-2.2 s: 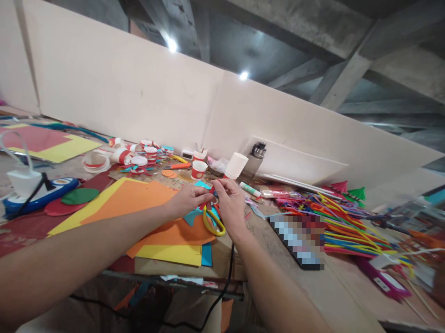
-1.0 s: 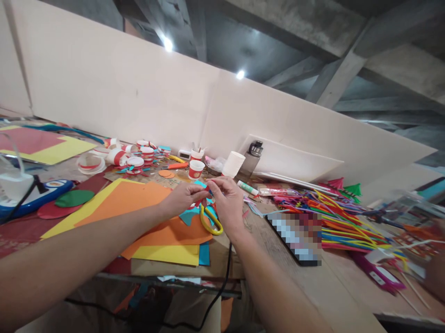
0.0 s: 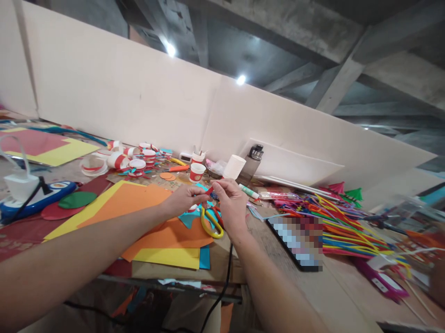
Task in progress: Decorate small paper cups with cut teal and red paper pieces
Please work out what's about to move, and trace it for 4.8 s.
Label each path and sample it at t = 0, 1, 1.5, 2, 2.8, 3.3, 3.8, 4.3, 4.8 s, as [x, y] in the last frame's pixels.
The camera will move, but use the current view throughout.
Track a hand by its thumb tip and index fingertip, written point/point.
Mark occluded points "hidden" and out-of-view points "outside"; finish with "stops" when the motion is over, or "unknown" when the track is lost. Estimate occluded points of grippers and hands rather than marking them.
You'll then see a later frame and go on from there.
red paper strip: [210, 191] [208, 186] [201, 181] [197, 183] [194, 187] [193, 185] [195, 181] [195, 183] [193, 185]
left hand: [210, 197]/[205, 207] [205, 192]/[200, 201] [195, 175]/[191, 180] [196, 170]/[196, 171] [191, 169]/[194, 170] [190, 169]/[189, 169] [191, 164]/[195, 169] [191, 170]/[192, 169] [190, 167]/[191, 167]
right hand: [215, 183]/[211, 184] [218, 181]/[214, 183] [211, 186]/[209, 187] [203, 194]/[201, 197] [200, 198]/[197, 201] [198, 199]/[197, 202] stops

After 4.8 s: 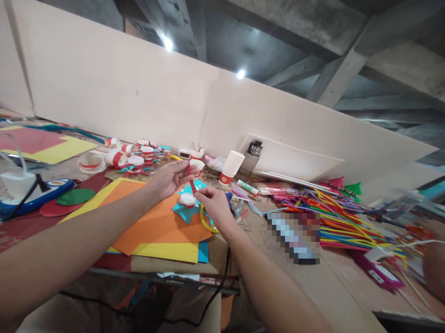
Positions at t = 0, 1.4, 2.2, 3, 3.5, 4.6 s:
red paper strip: [191, 180] [191, 171] [183, 164] [183, 165] [184, 167] [183, 169]
scissors with yellow and red handles: [204, 213] [204, 204] [208, 184] [205, 191] [205, 191] [205, 195]
left hand: [188, 163]/[189, 163] [189, 166]/[192, 167] [182, 159]/[185, 163] [182, 160]/[186, 162] [186, 164]/[187, 170] [185, 167]/[183, 172]
right hand: [194, 194]/[195, 196] [209, 213]/[211, 205] [206, 200]/[204, 193] [206, 197]/[198, 192] [205, 195]/[198, 192] [203, 199]/[196, 197]

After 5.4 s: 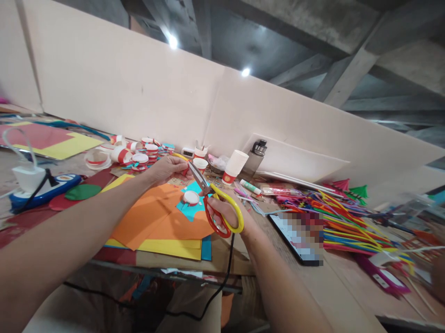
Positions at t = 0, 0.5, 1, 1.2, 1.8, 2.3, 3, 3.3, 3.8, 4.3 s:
red paper strip: [188, 167] [191, 169] [193, 172] [198, 175] [210, 188] [211, 189] [200, 195] [199, 197] [203, 190] [208, 182]
scissors with yellow and red handles: [212, 193] [211, 201] [210, 208] [211, 213] stops
left hand: [190, 166]/[188, 172] [193, 165]/[192, 172] [197, 167]/[196, 174] [202, 172]/[200, 179] [213, 189]/[209, 191] [213, 194]/[211, 199] [207, 182]/[206, 184] [206, 182]/[205, 184] [208, 181]/[206, 186] [211, 184]/[208, 190]
right hand: [208, 199]/[200, 196] [212, 205]/[214, 200] [210, 213]/[215, 208] [213, 188]/[210, 188] [214, 187]/[212, 190] [217, 186]/[215, 190] [210, 194]/[201, 184] [204, 197]/[194, 194] [200, 196]/[197, 198] [206, 189]/[208, 191]

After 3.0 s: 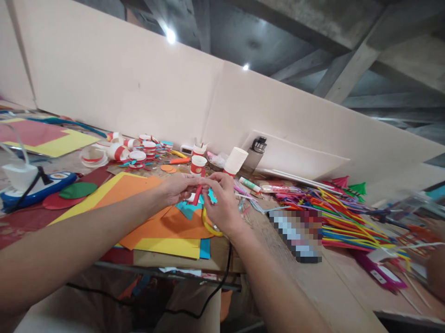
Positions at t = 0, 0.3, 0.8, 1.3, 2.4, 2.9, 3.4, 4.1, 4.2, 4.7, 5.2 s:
red paper strip: [199, 192] [198, 195] [202, 188] [207, 180] [209, 188] [209, 189] [209, 189] [209, 192] [211, 191] [212, 190] [209, 183]
left hand: [206, 179]/[205, 182] [205, 180]/[204, 182] [207, 178]/[204, 184] [210, 182]/[207, 188] [212, 189]/[211, 194] [212, 189]/[210, 195] [213, 190]/[211, 196] [214, 191]/[212, 198] [213, 186]/[212, 196] [215, 192]/[213, 198] [208, 182]/[206, 184]
right hand: [209, 192]/[200, 182] [203, 195]/[193, 192] [199, 194]/[196, 196] [204, 187]/[206, 188] [211, 183]/[214, 185] [211, 183]/[215, 185] [211, 184]/[216, 186] [213, 184]/[222, 181] [216, 183]/[224, 181] [214, 184]/[223, 181] [213, 184]/[215, 184]

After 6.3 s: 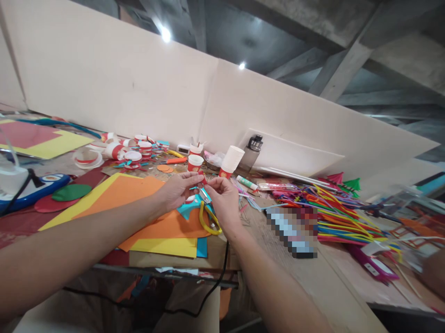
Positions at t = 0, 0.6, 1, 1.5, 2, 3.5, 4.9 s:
red paper strip: [203, 179] [196, 174] [190, 169] [183, 162] [179, 161] [183, 166] [202, 180]
scissors with yellow and red handles: [207, 208] [205, 207] [207, 201] [213, 183] [206, 195] [205, 196] [225, 180]
left hand: [204, 177]/[203, 179] [197, 170]/[195, 174] [191, 168]/[188, 170] [186, 168]/[182, 169] [178, 167]/[174, 166] [184, 174]/[180, 173] [200, 188]/[201, 180]
right hand: [205, 184]/[208, 185] [208, 206]/[213, 201] [208, 212]/[210, 204] [206, 199]/[207, 178] [201, 201]/[204, 204] [198, 197]/[202, 202] [210, 185]/[219, 174]

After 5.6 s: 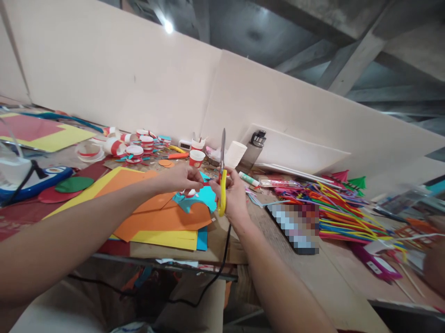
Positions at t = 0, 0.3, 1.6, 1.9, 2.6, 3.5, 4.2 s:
red paper strip: [205, 184] [205, 177] [203, 169] [203, 169] [187, 154] stops
scissors with yellow and red handles: [222, 175] [222, 175] [223, 176] [225, 174] [210, 185] [208, 188] [208, 189]
left hand: [202, 188]/[200, 189] [204, 178]/[200, 179] [201, 167]/[199, 167] [200, 166]/[198, 168] [184, 152]/[185, 151] stops
right hand: [209, 181]/[218, 170] [207, 182]/[217, 170] [213, 177]/[219, 171] [214, 174]/[219, 171] [201, 190]/[204, 191] [198, 190]/[205, 197] [199, 191]/[206, 197]

